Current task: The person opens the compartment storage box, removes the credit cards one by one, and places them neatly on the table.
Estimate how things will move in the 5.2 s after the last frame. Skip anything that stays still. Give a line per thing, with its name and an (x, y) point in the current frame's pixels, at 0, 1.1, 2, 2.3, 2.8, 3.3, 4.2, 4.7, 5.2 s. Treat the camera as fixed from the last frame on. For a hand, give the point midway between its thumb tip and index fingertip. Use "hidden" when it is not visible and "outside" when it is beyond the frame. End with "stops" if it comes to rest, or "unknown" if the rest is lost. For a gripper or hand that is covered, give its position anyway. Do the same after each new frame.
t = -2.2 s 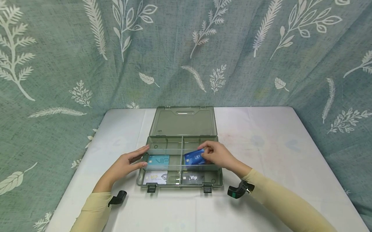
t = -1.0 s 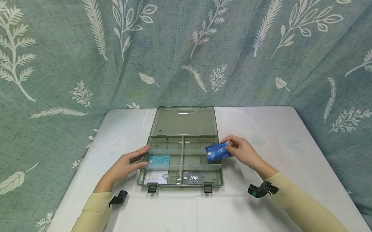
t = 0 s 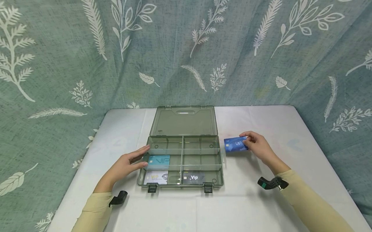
right hand: (235, 138) (232, 141) (231, 143) (231, 143) (232, 143) (232, 143) (221, 146) (212, 152) (206, 160)

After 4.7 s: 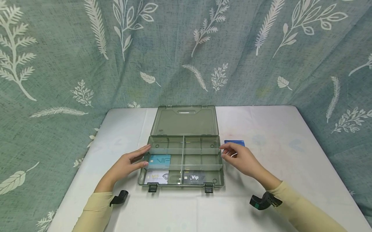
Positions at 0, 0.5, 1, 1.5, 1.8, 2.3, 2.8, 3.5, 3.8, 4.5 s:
right hand: (213, 152) (207, 160) (202, 169) (199, 172) (198, 174) (198, 174) (199, 172) (198, 169) (195, 167) (186, 166)

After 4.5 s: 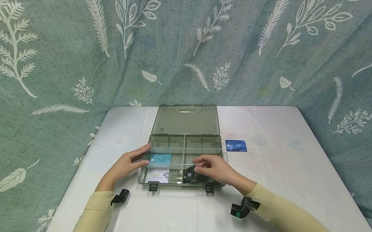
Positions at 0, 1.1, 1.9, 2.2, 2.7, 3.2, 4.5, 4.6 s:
black VIP card: (191, 174) (193, 175) (198, 174) (202, 172) (210, 167) (222, 160) (253, 148) (255, 146)
right hand: (187, 166) (188, 169) (195, 168) (200, 166) (209, 160) (221, 153) (253, 142) (255, 141)

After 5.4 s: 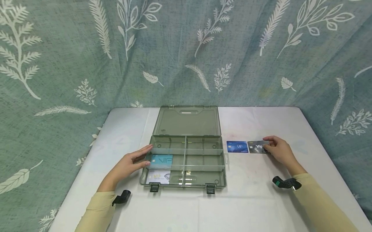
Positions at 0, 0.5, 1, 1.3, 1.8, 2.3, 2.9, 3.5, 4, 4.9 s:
right hand: (256, 142) (255, 144) (256, 142) (257, 142) (257, 143) (254, 144) (240, 148) (228, 151) (214, 153) (195, 152)

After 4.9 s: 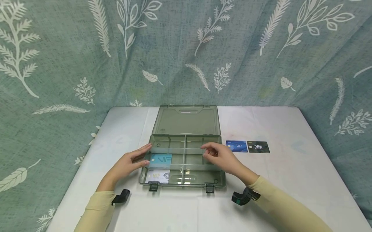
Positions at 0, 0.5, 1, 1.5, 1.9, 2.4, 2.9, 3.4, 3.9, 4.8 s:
right hand: (195, 152) (186, 149) (174, 149) (163, 150) (160, 152) (157, 155) (157, 155) (160, 153) (159, 151) (156, 151)

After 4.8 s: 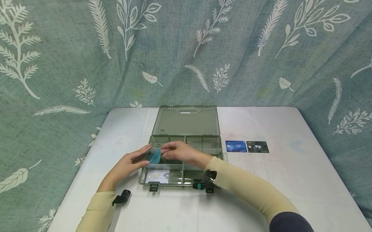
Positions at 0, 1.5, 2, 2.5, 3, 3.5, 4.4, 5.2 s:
turquoise VIP card: (156, 157) (157, 158) (158, 157) (162, 156) (171, 155) (183, 153) (209, 153) (234, 157)
right hand: (156, 151) (152, 153) (154, 153) (160, 151) (170, 149) (183, 147) (209, 148) (233, 152)

